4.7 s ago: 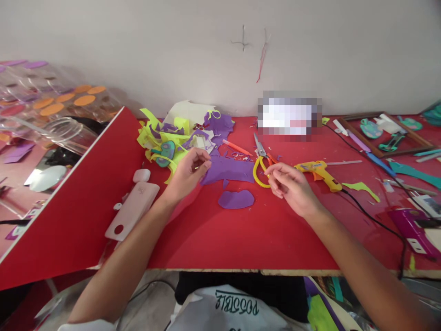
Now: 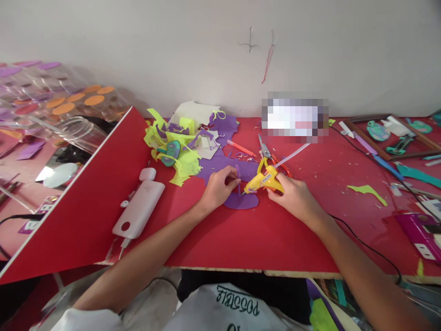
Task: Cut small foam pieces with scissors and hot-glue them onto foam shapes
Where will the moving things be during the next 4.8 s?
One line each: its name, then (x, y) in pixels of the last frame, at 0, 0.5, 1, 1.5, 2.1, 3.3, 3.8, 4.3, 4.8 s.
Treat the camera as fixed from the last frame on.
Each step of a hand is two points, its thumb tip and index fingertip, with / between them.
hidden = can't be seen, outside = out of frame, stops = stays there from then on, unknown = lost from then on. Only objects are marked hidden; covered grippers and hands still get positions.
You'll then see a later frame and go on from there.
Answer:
left hand: (238, 181)/(237, 179) (239, 181)/(239, 179) (238, 181)/(239, 179) (239, 182)/(239, 180) (239, 179)/(242, 181) (242, 174)/(247, 184) (236, 165)/(242, 184) (239, 178)/(242, 184) (243, 183)/(242, 184)

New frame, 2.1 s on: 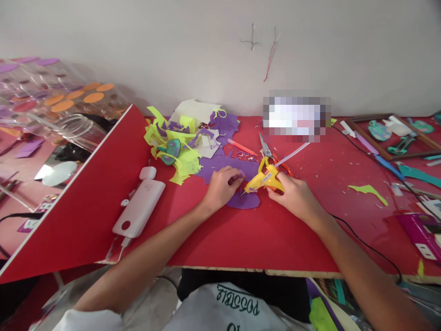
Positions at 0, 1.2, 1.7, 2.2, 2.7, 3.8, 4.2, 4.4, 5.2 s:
left hand: (240, 179)/(243, 180) (244, 174)/(248, 183) (237, 164)/(244, 183) (240, 177)/(243, 183) (244, 182)/(243, 183) (242, 179)/(245, 183) (242, 177)/(241, 183) (243, 179)/(240, 182) (240, 181)/(239, 183)

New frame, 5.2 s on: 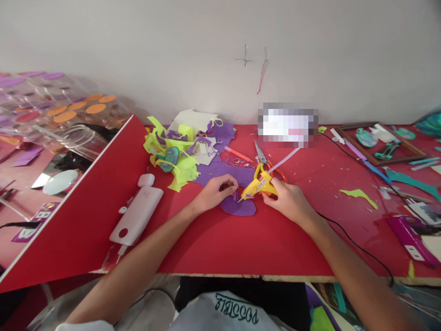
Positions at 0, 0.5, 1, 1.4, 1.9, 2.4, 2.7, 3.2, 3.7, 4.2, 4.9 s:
left hand: (237, 187)/(236, 189) (237, 190)/(238, 189) (233, 192)/(240, 184) (235, 192)/(242, 184) stops

